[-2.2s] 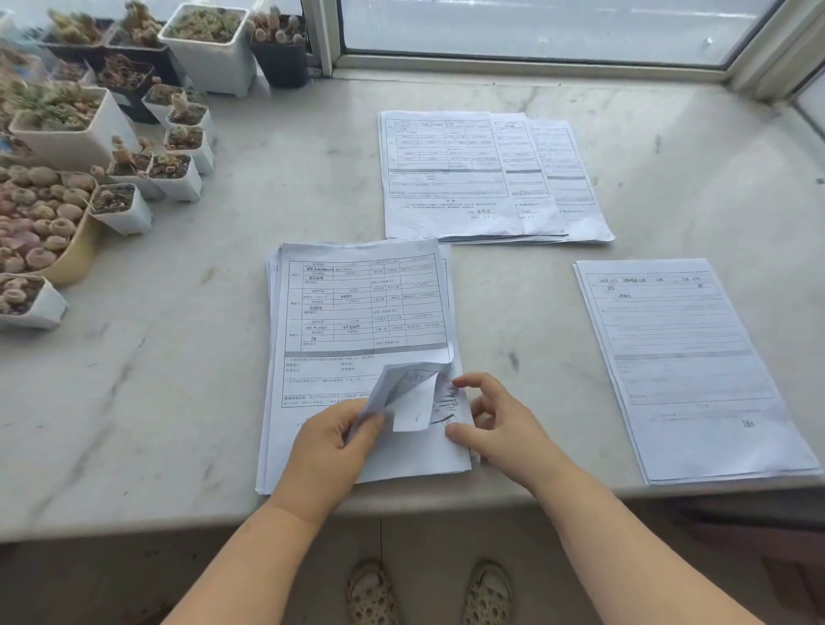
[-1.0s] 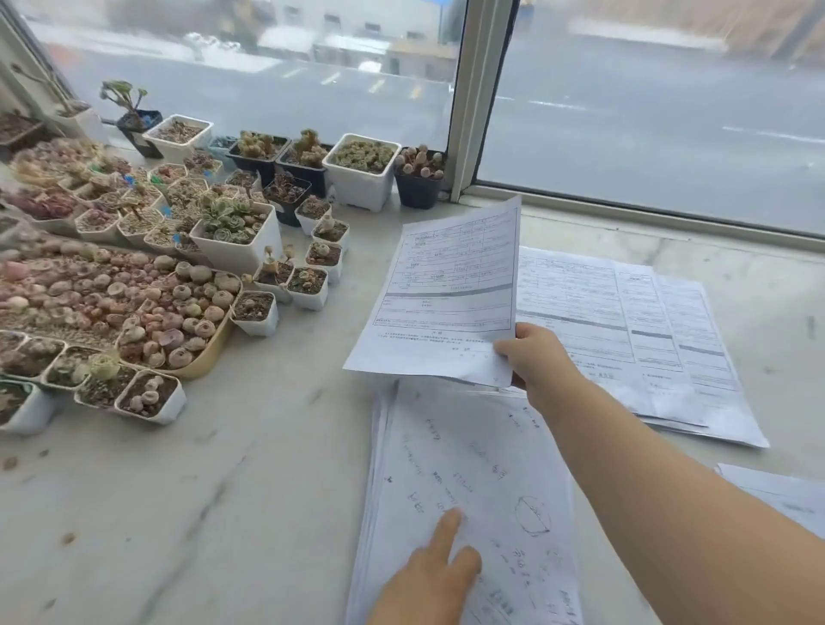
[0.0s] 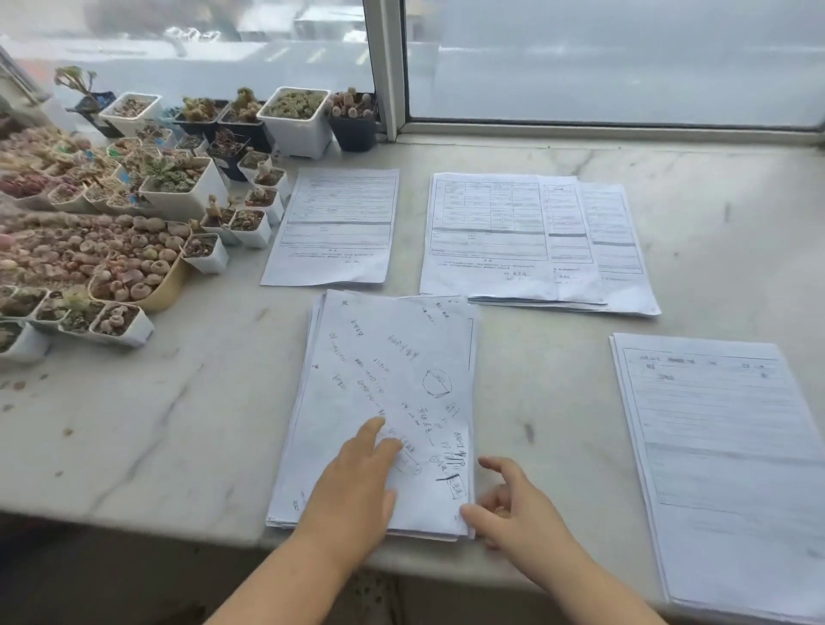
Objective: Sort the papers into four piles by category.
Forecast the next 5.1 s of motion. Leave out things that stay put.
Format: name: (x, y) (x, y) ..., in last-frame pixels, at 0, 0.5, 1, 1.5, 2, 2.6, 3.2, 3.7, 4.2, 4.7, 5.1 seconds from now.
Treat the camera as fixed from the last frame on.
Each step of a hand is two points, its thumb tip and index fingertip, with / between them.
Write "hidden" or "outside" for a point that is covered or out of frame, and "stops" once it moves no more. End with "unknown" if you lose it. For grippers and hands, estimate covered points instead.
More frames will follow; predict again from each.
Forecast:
sheet with handwritten scribbles: (383, 410) (383, 410) (384, 400) (385, 402) (385, 398) (385, 398) (392, 405) (564, 395) (593, 454) (598, 435) (598, 435)
left hand: (396, 474)/(405, 432) (437, 536)/(430, 482) (395, 480)/(400, 452) (400, 483)/(389, 499) (398, 497)/(379, 508) (397, 493)/(393, 503) (388, 507)/(400, 496) (395, 485)/(405, 461) (414, 503)/(428, 487) (430, 534)/(429, 501) (415, 512)/(418, 505)
right hand: (461, 514)/(473, 464) (462, 508)/(461, 441) (454, 510)/(460, 459) (448, 507)/(456, 441) (443, 496)/(451, 457) (449, 483)/(434, 495) (459, 479)/(460, 499) (673, 516)/(664, 508) (699, 567)/(717, 536) (454, 503)/(470, 445) (443, 492)/(462, 428)

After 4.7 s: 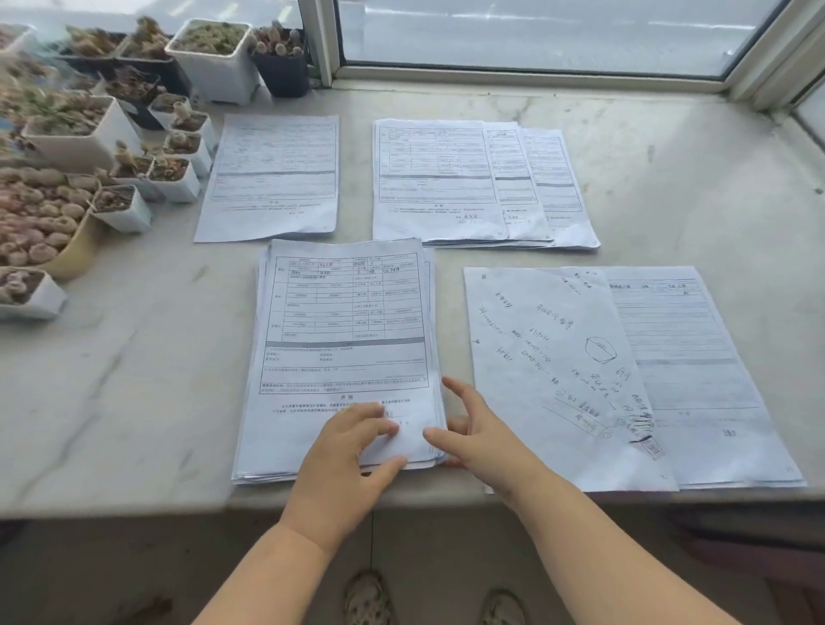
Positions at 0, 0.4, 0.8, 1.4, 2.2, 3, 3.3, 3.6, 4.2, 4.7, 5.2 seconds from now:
printed form sheet: (343, 357) (335, 351) (335, 351) (335, 350) (334, 357) (730, 126) (677, 137) (648, 138) (517, 179) (553, 184) (558, 184)
printed form sheet: (436, 180) (436, 180) (436, 180) (436, 180) (436, 180) (436, 180) (436, 180) (434, 182) (428, 152) (439, 183) (445, 180)
printed form sheet: (513, 180) (513, 180) (513, 180) (513, 180) (513, 180) (513, 180) (513, 180) (512, 173) (457, 157) (519, 177) (525, 181)
left hand: (405, 463)/(401, 435) (389, 442)/(390, 440) (391, 447)/(383, 443) (383, 439)/(365, 447) (366, 445)/(378, 434) (575, 228)/(558, 223) (549, 237)/(513, 207) (511, 229)/(509, 194) (463, 189)/(457, 192) (500, 237)/(509, 231) (527, 238)/(509, 242)
right hand: (425, 433)/(436, 378) (413, 424)/(426, 364) (415, 425)/(425, 364) (411, 422)/(431, 361) (423, 407)/(420, 406) (737, 207)/(731, 202) (690, 214)/(686, 199) (678, 202)/(671, 201) (566, 220)/(559, 219) (564, 227)/(557, 219) (576, 228)/(574, 214)

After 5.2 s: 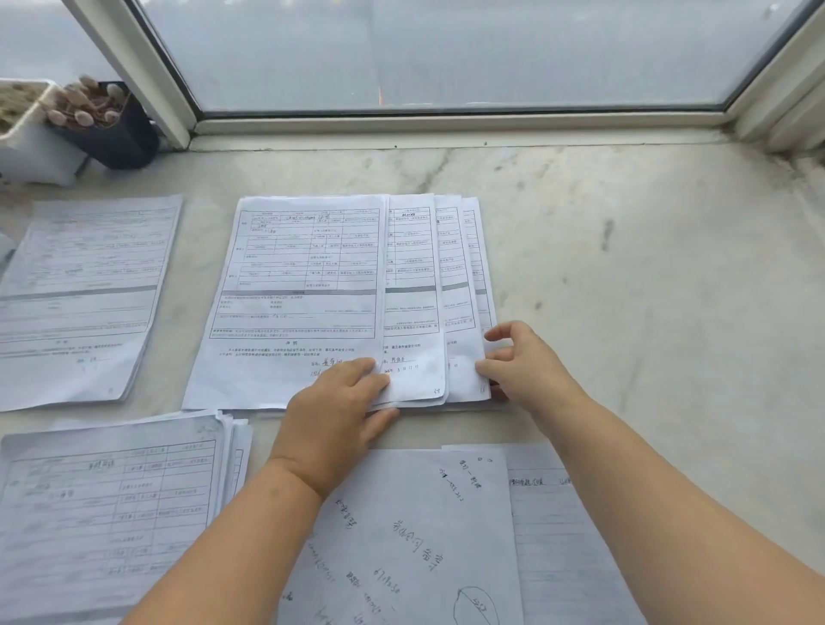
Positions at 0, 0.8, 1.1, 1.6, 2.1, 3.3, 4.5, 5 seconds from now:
printed form sheet: (103, 522) (103, 522) (103, 522) (103, 522) outside outside outside (96, 289)
printed form sheet: (299, 299) (282, 307) stops
left hand: (393, 408)/(381, 396) outside/(184, 583) outside outside outside outside outside outside
right hand: (483, 367)/(485, 342) outside outside outside outside outside outside (154, 398)/(99, 379)

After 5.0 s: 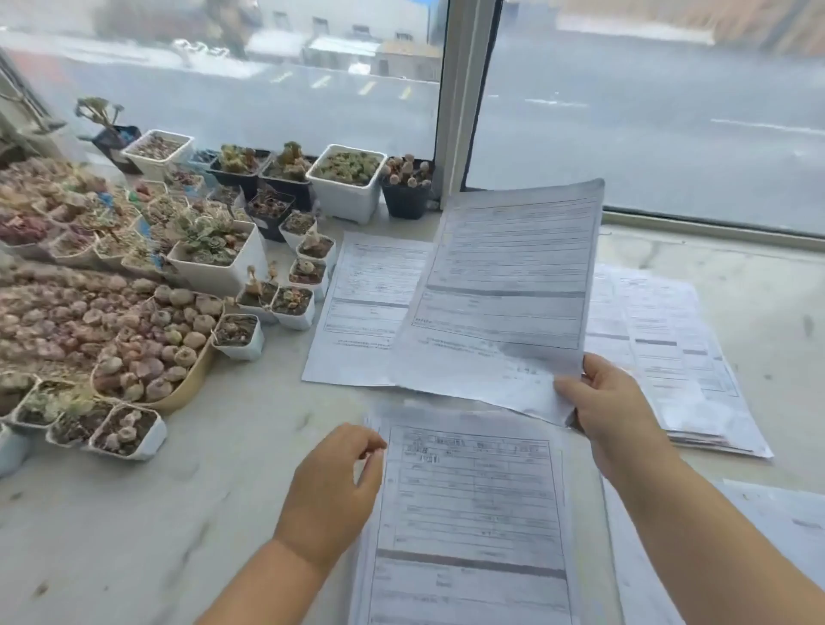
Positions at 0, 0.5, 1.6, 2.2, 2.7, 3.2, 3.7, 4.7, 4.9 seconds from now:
printed form sheet: (503, 303) (387, 301) stops
set of printed forms: (470, 535) (470, 535) outside outside outside outside outside (811, 300) (679, 289)
left hand: (381, 455)/(390, 454) (385, 491)/(397, 479) outside outside outside outside outside (564, 363)/(571, 366) (519, 298)/(552, 333)
right hand: (557, 386)/(540, 365) (451, 359)/(453, 346) outside outside outside outside (593, 622)/outside (768, 400)/(770, 380) (697, 384)/(687, 365)

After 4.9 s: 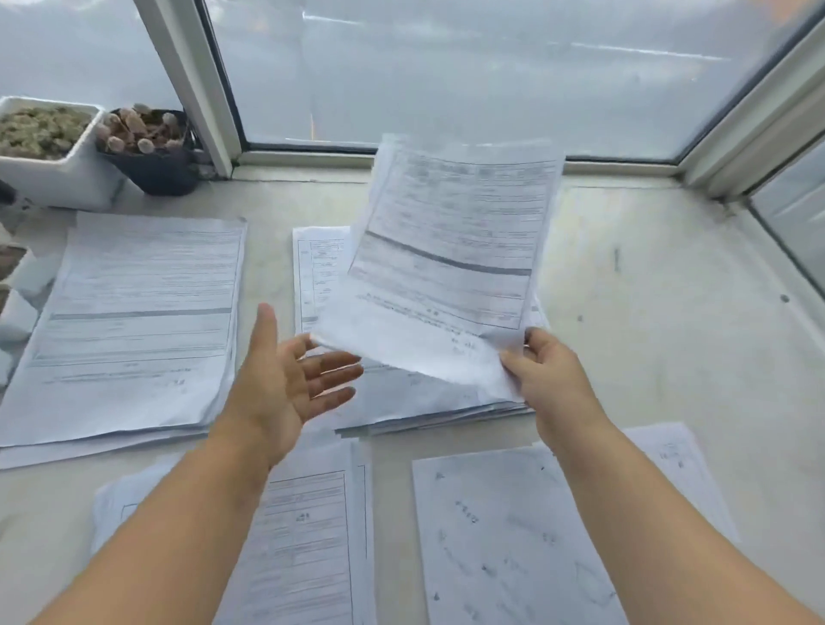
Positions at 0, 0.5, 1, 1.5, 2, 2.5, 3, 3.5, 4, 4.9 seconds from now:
set of printed forms: (449, 264) (376, 311) (370, 303) (356, 319) (340, 296) (554, 255) (590, 254) (489, 256) (526, 205) (470, 323)
printed form sheet: (320, 264) (320, 264) (320, 264) (320, 264) (320, 264) (320, 264) (411, 291) (367, 317) (347, 297) (372, 313)
left hand: (273, 303)/(342, 331) (308, 360)/(317, 347) (292, 340)/(294, 335) (280, 349)/(287, 356) (278, 357)/(282, 337) (446, 405)/(425, 353) (343, 335)/(340, 336) (413, 374)/(417, 354) (351, 355)/(352, 368) (380, 409)/(391, 383)
right hand: (502, 357)/(489, 340) (453, 358)/(461, 369) (442, 345)/(462, 352) (508, 357)/(498, 365) (524, 360)/(513, 369) (569, 339)/(565, 323) (570, 331)/(567, 330) (495, 331)/(485, 329) (543, 279)/(536, 267) (480, 359)/(463, 340)

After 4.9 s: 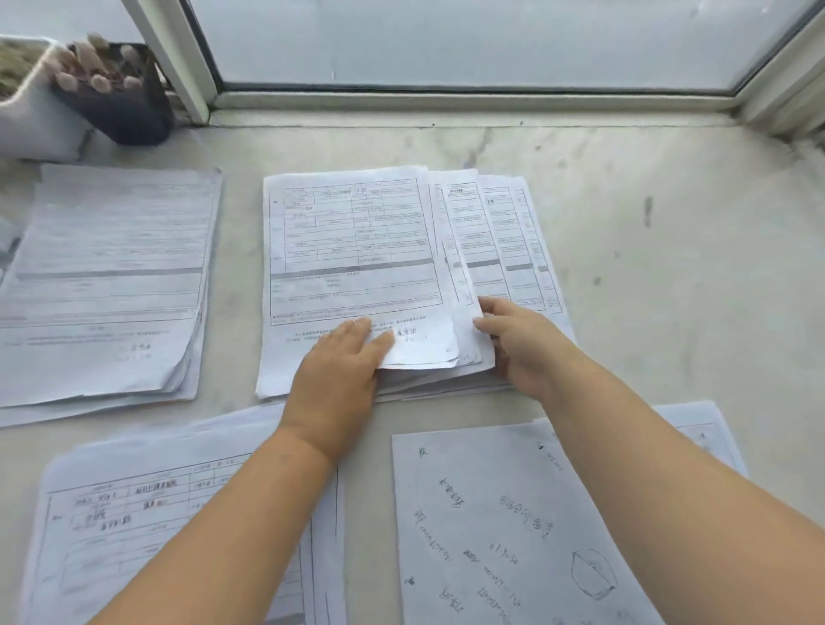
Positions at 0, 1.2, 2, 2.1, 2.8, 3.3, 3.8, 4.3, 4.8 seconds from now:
set of printed forms: (458, 283) (443, 295) (443, 295) (443, 295) (443, 295) (443, 295) (443, 295) (443, 295) hidden
printed form sheet: (355, 273) (333, 303) (333, 303) (333, 303) (333, 303) (333, 303) (333, 303) (333, 303) hidden
printed form with table: (161, 548) outside outside outside outside outside outside outside (251, 354)
left hand: (361, 379)/(376, 351) outside outside outside outside outside outside outside (248, 486)/(305, 399)
right hand: (475, 326)/(457, 305) outside outside outside outside outside outside outside (387, 412)/(349, 372)

